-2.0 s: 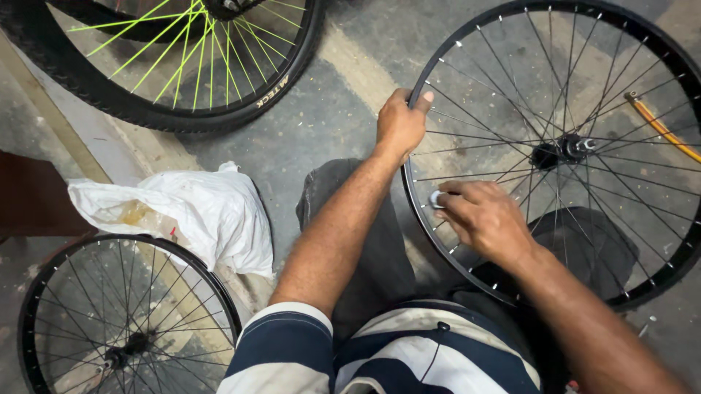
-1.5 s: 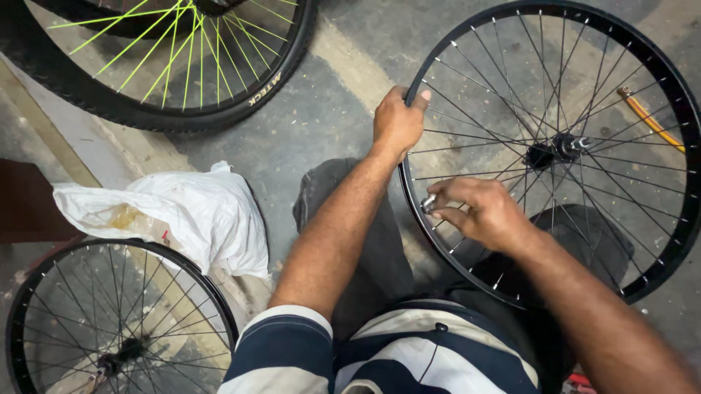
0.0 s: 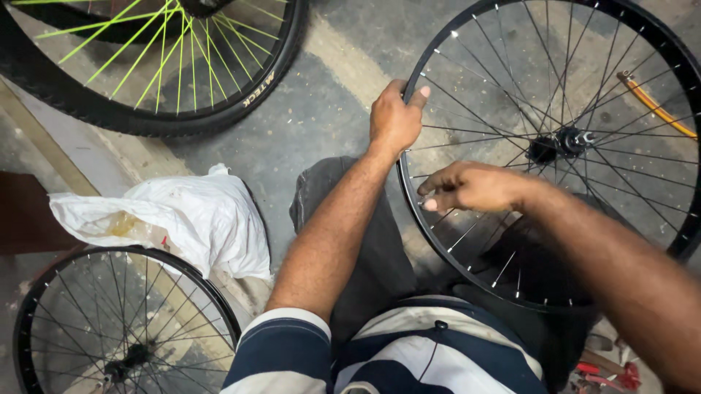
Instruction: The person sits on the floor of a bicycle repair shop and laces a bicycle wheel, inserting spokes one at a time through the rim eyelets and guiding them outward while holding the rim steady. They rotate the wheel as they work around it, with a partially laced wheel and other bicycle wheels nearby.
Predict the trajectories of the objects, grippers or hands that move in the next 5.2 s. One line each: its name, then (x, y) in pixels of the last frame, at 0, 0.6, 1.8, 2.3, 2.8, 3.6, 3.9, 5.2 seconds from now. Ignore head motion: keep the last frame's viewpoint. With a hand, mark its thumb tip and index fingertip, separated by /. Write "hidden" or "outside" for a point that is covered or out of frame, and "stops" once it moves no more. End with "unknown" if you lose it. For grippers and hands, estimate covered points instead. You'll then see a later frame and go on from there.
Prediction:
black spoked bicycle wheel: (556, 147) (555, 142) (555, 135) (560, 138) (565, 141) (555, 170) (564, 170) (535, 163)
round metal spoke wrench: (425, 202) (424, 196) hidden (431, 193) (435, 198) (464, 238) (478, 257) (427, 235)
left hand: (426, 89)/(410, 88) (427, 85)/(411, 85) (428, 80)/(412, 80) (433, 84)/(417, 82) (435, 85)/(417, 85) (439, 82)/(423, 90) (441, 96)/(426, 83) (420, 94)/(405, 84)
right hand: (427, 209)/(420, 195) (436, 207)/(428, 186) (432, 200)/(428, 189) (441, 208)/(436, 188) (447, 206)/(445, 194) (470, 278)/(463, 259) (476, 271)/(481, 261) (432, 244)/(438, 224)

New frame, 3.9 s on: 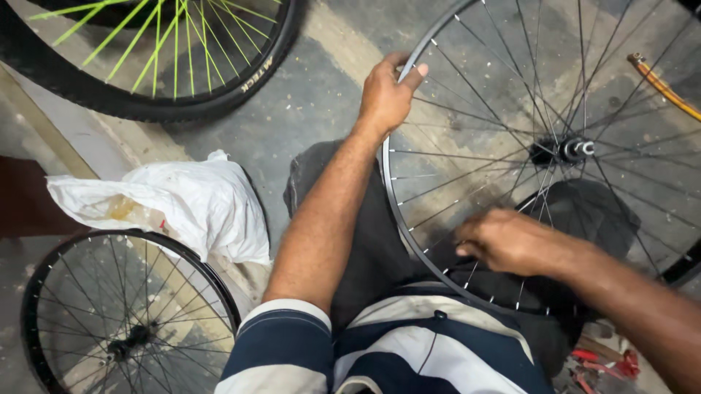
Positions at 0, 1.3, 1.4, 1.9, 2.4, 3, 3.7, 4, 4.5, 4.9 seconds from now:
black spoked bicycle wheel: (556, 151) (525, 144) (524, 146) (526, 141) (528, 141) (524, 139) (537, 139) (535, 139) (533, 138) (526, 149)
round metal spoke wrench: (459, 243) (406, 220) (404, 222) (407, 221) (410, 220) (413, 219) (417, 217) (417, 220) (413, 215) (422, 227)
left hand: (425, 70)/(410, 58) (405, 70)/(389, 60) (406, 70)/(391, 62) (409, 69)/(393, 62) (410, 69)/(394, 63) (407, 70)/(393, 64) (416, 70)/(400, 63) (414, 72)/(399, 65) (414, 67)/(398, 59) (416, 69)/(398, 79)
right hand: (456, 258)/(463, 248) (411, 229)/(418, 208) (411, 229)/(411, 210) (409, 230)/(404, 216) (422, 226)/(413, 207) (415, 225)/(407, 213) (426, 223)/(421, 206) (437, 220)/(417, 201) (425, 221)/(416, 205) (424, 240)/(423, 223)

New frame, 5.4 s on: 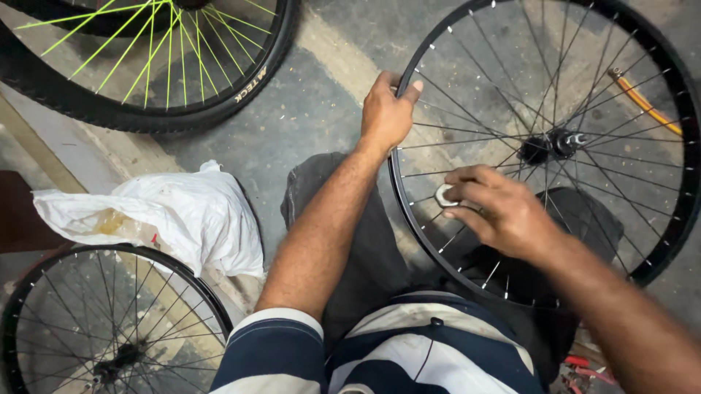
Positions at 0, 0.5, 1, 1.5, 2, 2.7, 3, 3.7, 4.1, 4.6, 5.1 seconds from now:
black spoked bicycle wheel: (547, 148) (551, 139) (558, 137) (582, 142) (593, 153) (564, 142) (550, 134) (561, 135) (557, 138) (551, 133) (552, 139)
round metal spoke wrench: (446, 196) (420, 198) (420, 199) (426, 206) (439, 215) (428, 201) (427, 201) (425, 199) (426, 201) (416, 192) (417, 197)
left hand: (418, 84)/(404, 84) (420, 75)/(404, 71) (411, 52)/(405, 82) (417, 47)/(408, 88) (427, 53)/(412, 94) (419, 58)/(407, 90) (412, 52)/(401, 82) (417, 54)/(403, 85) (417, 57)/(405, 86) stops
right hand: (448, 217)/(449, 201) (429, 201)/(421, 188) (417, 215)/(425, 187) (430, 220)/(429, 201) (446, 231)/(440, 211) (432, 220)/(430, 210) (419, 208)/(417, 196) (430, 210)/(435, 190) (431, 220)/(424, 201) (421, 200)/(419, 185) (418, 206)/(406, 191)

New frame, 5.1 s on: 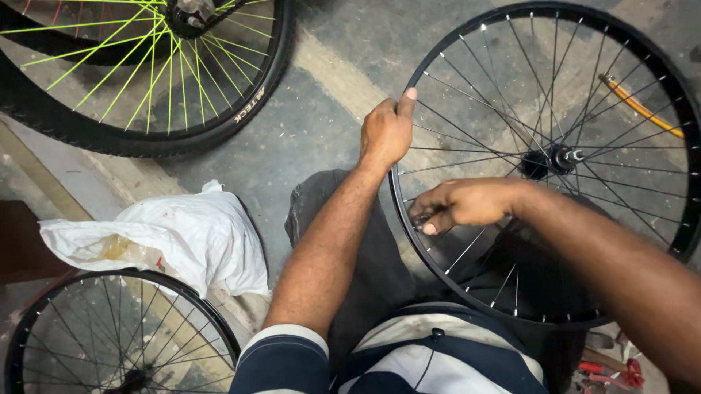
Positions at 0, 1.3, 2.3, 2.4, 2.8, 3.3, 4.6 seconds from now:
round metal spoke wrench: (421, 224) hidden (426, 215) (431, 213) (418, 222) (424, 218) (425, 222)
right hand: (422, 234)/(410, 219) (427, 227)/(430, 220) (431, 225)/(432, 212) (429, 220)/(426, 207) (425, 232)/(427, 218) (425, 221)/(418, 208) (435, 228)/(426, 215)

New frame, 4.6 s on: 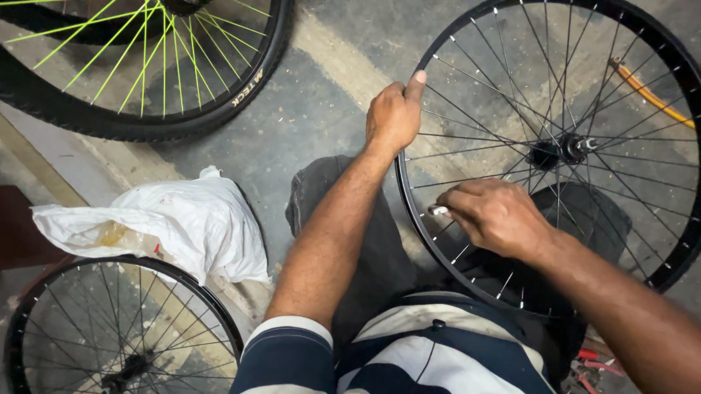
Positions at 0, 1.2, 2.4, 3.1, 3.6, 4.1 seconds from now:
black spoked bicycle wheel: (555, 152) (557, 152) (535, 171) (541, 157) (550, 152) (536, 169)
round metal spoke wrench: (439, 210) (429, 208) (433, 241) (417, 241) hidden hidden
left hand: (419, 75)/(409, 101) (423, 74)/(411, 101) (412, 90)/(400, 86) (409, 76)/(396, 74) (414, 74)/(401, 71) (406, 89)/(392, 86)
right hand: (449, 217)/(440, 203) (429, 213)/(424, 197) (436, 262)/(432, 247) (425, 245)/(413, 226) (431, 220)/(431, 204) (421, 258)/(418, 237)

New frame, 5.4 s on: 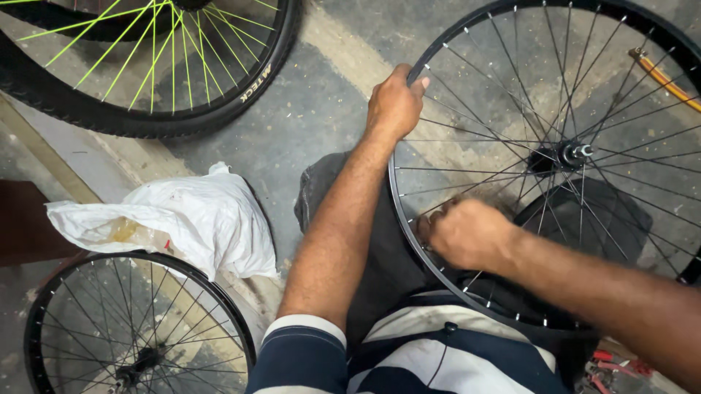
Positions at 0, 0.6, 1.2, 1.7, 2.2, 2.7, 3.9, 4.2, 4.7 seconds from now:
round metal spoke wrench: (421, 227) (426, 233) (432, 240) (430, 238) (427, 236) (444, 235) (433, 238) stops
right hand: (439, 243)/(422, 220) (431, 255)/(425, 243) (444, 257)/(442, 238) (440, 243)/(429, 219) (441, 252)/(434, 223) (449, 241)/(448, 228) (443, 252)/(424, 229) (459, 261)/(433, 232) (452, 254)/(428, 234)

